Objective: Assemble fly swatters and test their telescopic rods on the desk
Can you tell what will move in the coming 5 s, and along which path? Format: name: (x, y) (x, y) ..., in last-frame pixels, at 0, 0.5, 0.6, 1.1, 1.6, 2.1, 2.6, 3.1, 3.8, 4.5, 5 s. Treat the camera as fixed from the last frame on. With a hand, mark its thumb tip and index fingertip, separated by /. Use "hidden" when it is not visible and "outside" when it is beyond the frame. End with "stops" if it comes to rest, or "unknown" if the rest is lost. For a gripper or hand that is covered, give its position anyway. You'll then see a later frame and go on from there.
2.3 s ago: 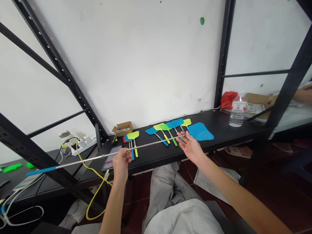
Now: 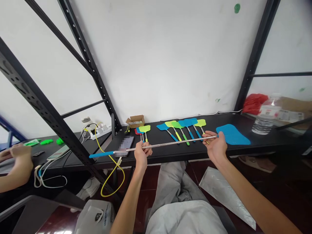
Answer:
blue telescopic fly swatter: (175, 143) (183, 138) (185, 139) (182, 141) (191, 136) (191, 138) (190, 140) (197, 139) (196, 140) (196, 144) (200, 143)
left hand: (144, 141)/(144, 153) (133, 140)/(132, 151) (133, 141)/(133, 151) (148, 143)/(146, 153) (137, 139)/(137, 151) (139, 141)/(138, 151) (153, 142)/(152, 154) (148, 139)/(147, 152) (149, 141)/(155, 151) (170, 145)/(174, 156) (188, 163)/(185, 171)
right hand: (220, 133)/(208, 133) (236, 128)/(223, 126) (238, 127)/(223, 127) (219, 131)/(206, 134) (232, 126)/(218, 127) (234, 128)/(220, 129) (214, 131)/(201, 134) (219, 127)/(206, 129) (220, 129)/(208, 132) (203, 135)/(192, 140) (199, 134)/(194, 135)

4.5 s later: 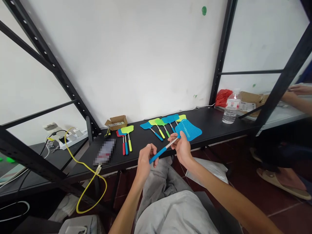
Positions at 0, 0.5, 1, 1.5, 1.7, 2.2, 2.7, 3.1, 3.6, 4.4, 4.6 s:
blue telescopic fly swatter: (175, 140) (178, 139) (153, 144) (147, 151) (148, 148) (148, 145) (147, 144) (146, 144) (143, 135) stops
left hand: (151, 145)/(156, 155) (169, 160)/(167, 167) (163, 159)/(160, 170) (165, 160)/(163, 173) (163, 159)/(160, 169) (157, 159)/(157, 151) (154, 161)/(155, 149) (140, 152)/(139, 147) (136, 153)/(135, 153) (133, 154)/(131, 147) (128, 151)/(127, 145)
right hand: (181, 131)/(172, 137) (178, 130)/(174, 131) (157, 152)/(158, 162) (158, 152)/(161, 169) (158, 150)/(157, 169) (155, 157)/(156, 147) (158, 159)/(156, 148) (158, 163)/(166, 168) (158, 160)/(155, 149) (159, 159)/(157, 146) (159, 158)/(157, 146)

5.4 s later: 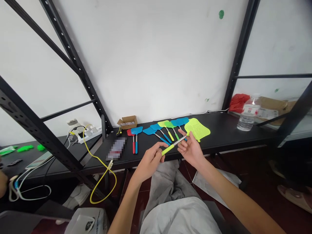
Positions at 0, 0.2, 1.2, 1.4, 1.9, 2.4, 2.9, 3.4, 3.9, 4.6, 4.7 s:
lime yellow telescopic fly swatter: (185, 137) (187, 136) (173, 152) (175, 151) (179, 145) (177, 143) (176, 145) (181, 141) (180, 142) (177, 138) (178, 137)
left hand: (161, 151)/(168, 147) (161, 154)/(168, 150) (173, 153)/(171, 165) (174, 152)/(175, 165) (169, 159)/(163, 169) (168, 157)/(169, 160) (167, 154)/(164, 164) (166, 155)/(163, 163) (163, 154)/(160, 160) (156, 147)/(156, 147) (158, 145)/(158, 145)
right hand: (190, 132)/(179, 131) (192, 131)/(180, 132) (174, 145)/(173, 148) (177, 141)/(176, 145) (191, 129)/(191, 133) (175, 143)/(171, 149) (176, 140)/(172, 148) (191, 129)/(187, 135) (193, 129)/(190, 134) (183, 134)/(179, 138) (184, 133)/(180, 136)

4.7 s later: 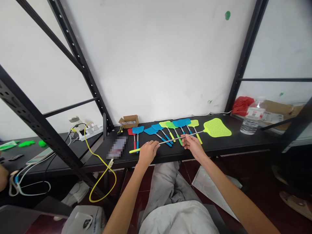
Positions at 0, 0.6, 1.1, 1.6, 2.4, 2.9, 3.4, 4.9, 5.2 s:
lime yellow telescopic fly swatter: (180, 138) (184, 137) (184, 140) (182, 140) (182, 141) (182, 140) (183, 138) (171, 134) (166, 139)
left hand: (159, 145)/(159, 145) (162, 146)/(161, 145) (157, 152)/(157, 149) (157, 151)/(156, 149) (157, 151)/(156, 149) (156, 151)/(156, 149) (155, 150)/(155, 149) (155, 146)/(156, 143) (144, 141)/(150, 146)
right hand: (186, 134)/(182, 137) (194, 132)/(190, 136) (198, 131)/(194, 135) (193, 133)/(190, 137) (193, 134)/(191, 137) (193, 134)/(190, 137) (199, 131)/(197, 133) (205, 132)/(204, 133) (199, 131)/(198, 132)

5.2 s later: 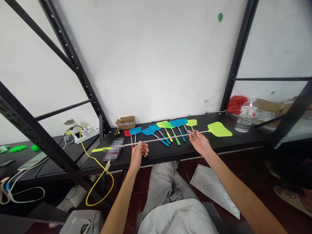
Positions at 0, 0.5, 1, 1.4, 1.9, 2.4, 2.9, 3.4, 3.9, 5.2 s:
lime yellow telescopic fly swatter: (163, 139) (159, 140) (148, 145) (147, 144) (156, 143) (168, 141) (167, 142) (163, 146) (185, 135) (189, 137)
left hand: (141, 141)/(147, 146) (136, 142)/(139, 147) (140, 142)/(140, 150) (141, 142)/(139, 150) (133, 142)/(138, 150) (135, 144)/(136, 153) (143, 145)/(142, 154) (153, 145)/(153, 156) (144, 143)/(143, 154) (148, 147)/(145, 158)
right hand: (195, 130)/(195, 132) (200, 128)/(198, 130) (188, 133)/(185, 134) (188, 132)/(185, 132) (207, 126)/(200, 126) (225, 126)/(216, 124) (209, 127)/(200, 127) (191, 132)/(183, 134) (218, 124)/(208, 124) (221, 124)/(210, 126)

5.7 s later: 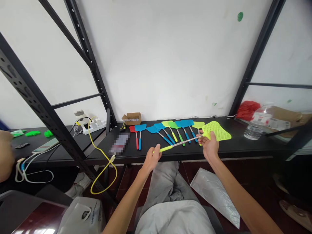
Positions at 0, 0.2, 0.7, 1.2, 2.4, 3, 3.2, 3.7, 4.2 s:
lime yellow telescopic fly swatter: (191, 140) (192, 139) (189, 142) (191, 138) (208, 129) (214, 130) (211, 131) (208, 133) (208, 133)
right hand: (213, 130)/(201, 132) (212, 130)/(200, 132) (201, 134)/(191, 136) (188, 138)/(181, 142) (214, 138)/(216, 133) (218, 137)/(217, 133) (210, 137)/(211, 134) (207, 138)/(207, 137) (209, 137)/(208, 137)

